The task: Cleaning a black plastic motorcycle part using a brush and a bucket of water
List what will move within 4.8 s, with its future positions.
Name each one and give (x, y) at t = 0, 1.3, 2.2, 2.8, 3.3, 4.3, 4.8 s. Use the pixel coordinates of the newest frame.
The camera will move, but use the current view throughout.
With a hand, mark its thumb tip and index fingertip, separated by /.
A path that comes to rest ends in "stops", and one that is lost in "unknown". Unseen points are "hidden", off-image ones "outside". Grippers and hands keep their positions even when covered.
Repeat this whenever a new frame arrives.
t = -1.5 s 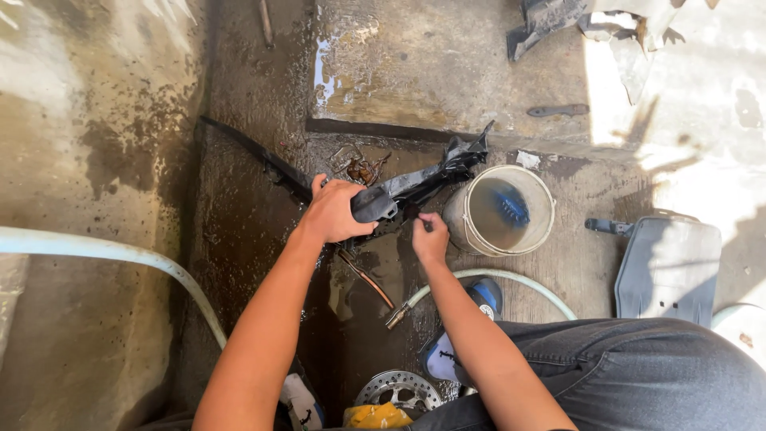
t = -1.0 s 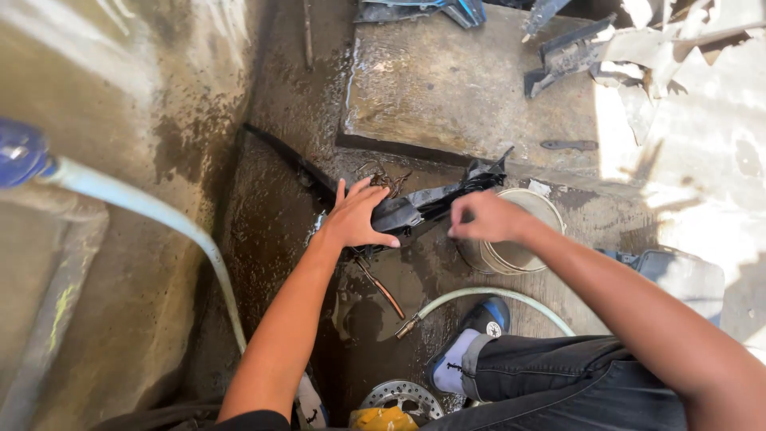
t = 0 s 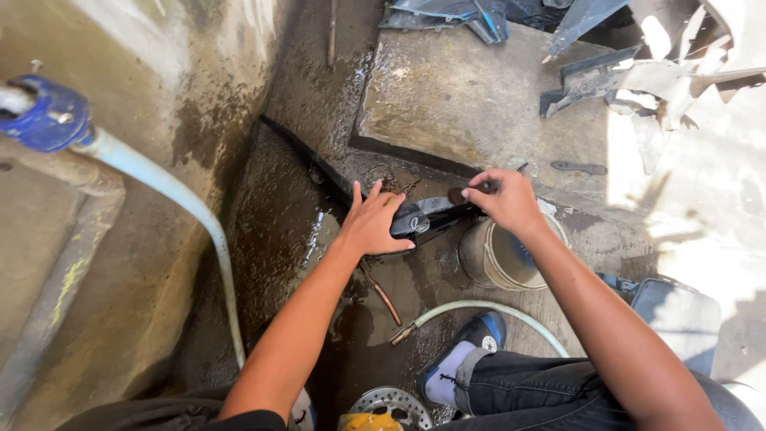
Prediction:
dark-handled paintbrush: (470, 193) (442, 185) (461, 185) (449, 192) (462, 169) (500, 156) (509, 153)
right hand: (469, 192)/(470, 184) (444, 182)/(443, 186) (460, 181)/(461, 184) (449, 187)/(451, 194) (451, 165)/(466, 170) (500, 143)/(498, 154) (510, 140)/(509, 149)

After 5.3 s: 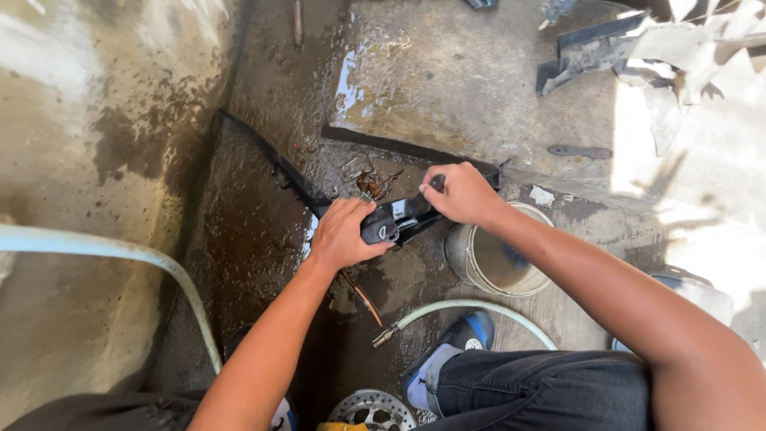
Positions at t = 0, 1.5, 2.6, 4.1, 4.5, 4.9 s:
black plastic motorcycle panel: (378, 224) (347, 232) (351, 234) (351, 231) (346, 227) (348, 224)
dark-handled paintbrush: (427, 194) (361, 203) (353, 203) (389, 215) (359, 230) (355, 235)
left hand: (387, 246)/(374, 206) (337, 252)/(314, 243) (340, 248)/(335, 235) (345, 246)/(338, 238) (350, 244)/(323, 238) (340, 248)/(330, 240)
right hand: (428, 189)/(429, 193) (360, 215)/(360, 211) (357, 210)/(359, 203) (391, 226)/(388, 216) (362, 235)/(362, 233) (356, 247)/(352, 238)

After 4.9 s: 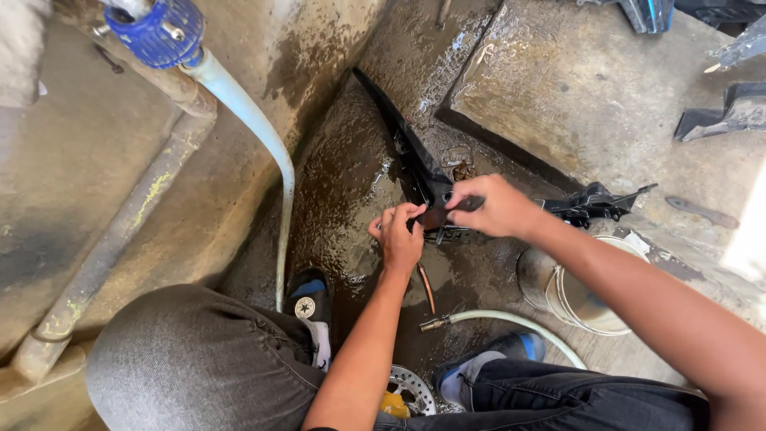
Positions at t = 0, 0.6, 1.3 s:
dark-handled paintbrush: (455, 208) (502, 204) (524, 206)
right hand: (453, 219)/(451, 211) (502, 211)/(502, 206) (524, 212)/(519, 206)

